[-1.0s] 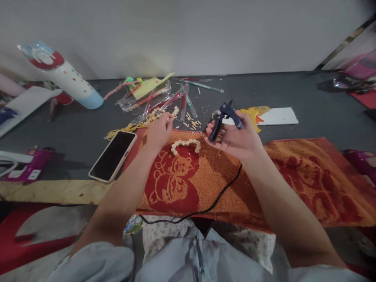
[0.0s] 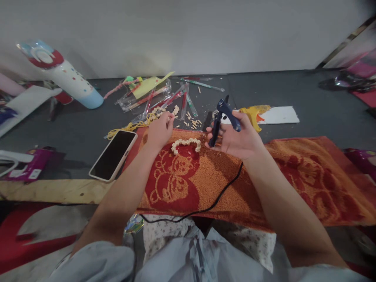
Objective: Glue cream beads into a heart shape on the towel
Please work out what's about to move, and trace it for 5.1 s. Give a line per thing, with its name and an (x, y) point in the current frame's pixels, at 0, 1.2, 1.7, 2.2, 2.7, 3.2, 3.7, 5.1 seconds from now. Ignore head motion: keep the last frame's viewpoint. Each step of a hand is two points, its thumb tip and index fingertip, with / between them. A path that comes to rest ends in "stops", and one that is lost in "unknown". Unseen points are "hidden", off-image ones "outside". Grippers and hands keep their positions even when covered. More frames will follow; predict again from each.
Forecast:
dark blue cutting pliers: (223, 115) (208, 122) (194, 133) (193, 130) (193, 131) (193, 131) (192, 130) (191, 127)
left hand: (172, 119)/(173, 119) (177, 116)/(173, 120) (174, 119)/(172, 117) (175, 121)/(174, 120) (175, 122)/(174, 120) (175, 117)/(175, 121) (174, 117)/(174, 120) (174, 112)/(174, 116)
right hand: (232, 110)/(218, 125) (207, 138)/(203, 129) (196, 154)/(196, 129) (198, 149)/(192, 131) (199, 148)/(192, 130) (199, 147)/(192, 130) (199, 148)/(191, 135) (197, 146)/(189, 129)

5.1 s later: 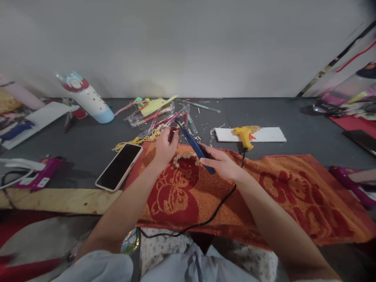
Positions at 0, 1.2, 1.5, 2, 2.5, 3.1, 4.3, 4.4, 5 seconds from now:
left hand: (179, 130)/(178, 133) (201, 150)/(196, 141) (202, 150)/(199, 138) (192, 137)/(189, 133) (176, 127)/(175, 132) (172, 128)/(173, 138) (175, 131)/(175, 138) (175, 131)/(174, 139) (188, 135)/(189, 137)

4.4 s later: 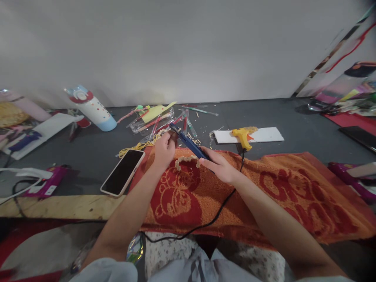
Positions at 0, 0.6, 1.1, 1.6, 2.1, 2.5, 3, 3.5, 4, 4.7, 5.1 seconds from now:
left hand: (175, 135)/(175, 142) (188, 138)/(189, 141) (203, 152)/(199, 144) (203, 152)/(197, 146) (202, 151)/(197, 144) (175, 130)/(178, 131) (176, 132)/(176, 135) (175, 131)/(176, 133) (176, 131)/(176, 133) (176, 131)/(176, 134) (178, 133)/(176, 138)
right hand: (198, 159)/(193, 149) (199, 156)/(193, 145) (199, 158)/(190, 143) (198, 158)/(191, 145) (198, 156)/(190, 146) (198, 156)/(191, 150) (196, 160)/(188, 154) (195, 162)/(187, 154) (195, 162)/(187, 154) (196, 160)/(189, 152) (195, 162)/(191, 150)

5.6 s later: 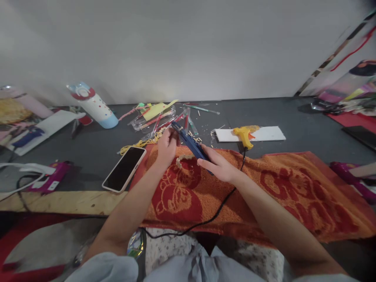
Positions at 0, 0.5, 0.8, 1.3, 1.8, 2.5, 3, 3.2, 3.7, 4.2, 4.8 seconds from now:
left hand: (179, 130)/(178, 136) (178, 130)/(177, 139) (178, 130)/(177, 139) (179, 129)/(177, 140) (202, 149)/(200, 139) (202, 149)/(198, 143) (202, 149)/(198, 144) (203, 149)/(198, 144) (199, 141)/(198, 140) (177, 125)/(179, 129) (177, 125)/(181, 131)
right hand: (196, 160)/(193, 147) (198, 159)/(193, 146) (198, 158)/(194, 146) (198, 158)/(193, 148) (200, 155)/(193, 141) (199, 156)/(191, 142) (197, 155)/(191, 145) (197, 155)/(191, 144) (199, 152)/(193, 143) (197, 157)/(192, 146) (196, 159)/(189, 149)

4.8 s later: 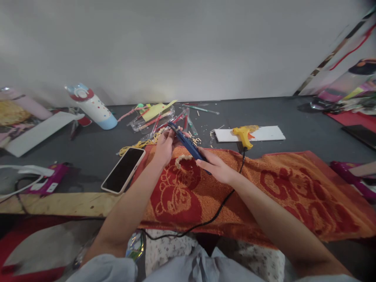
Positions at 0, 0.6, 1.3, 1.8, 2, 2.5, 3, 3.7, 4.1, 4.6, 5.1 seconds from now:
left hand: (176, 126)/(180, 132) (179, 131)/(176, 132) (178, 133)/(176, 135) (178, 132)/(177, 137) (178, 132)/(176, 137) (174, 136)/(175, 135) (175, 133)/(174, 134) (202, 149)/(197, 143) (202, 148)/(196, 143) (201, 146)/(197, 143) (178, 128)/(177, 132)
right hand: (195, 160)/(188, 149) (195, 158)/(195, 145) (196, 162)/(192, 146) (196, 163)/(194, 145) (197, 161)/(193, 146) (196, 160)/(193, 147) (198, 157)/(193, 147) (196, 156)/(191, 144) (196, 156)/(191, 145) stops

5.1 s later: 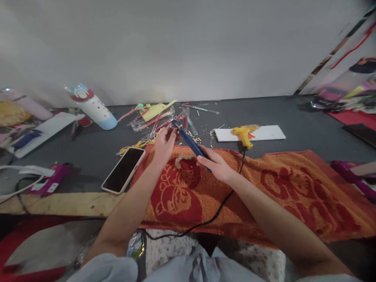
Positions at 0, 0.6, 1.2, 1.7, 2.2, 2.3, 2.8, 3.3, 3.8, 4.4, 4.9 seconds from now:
left hand: (178, 128)/(176, 132) (177, 132)/(176, 137) (174, 132)/(175, 137) (175, 132)/(174, 139) (176, 132)/(173, 138) (176, 132)/(173, 138) (178, 136)/(172, 138) (177, 136)/(172, 138) (179, 125)/(178, 134) (200, 144)/(196, 141) (200, 144)/(196, 142)

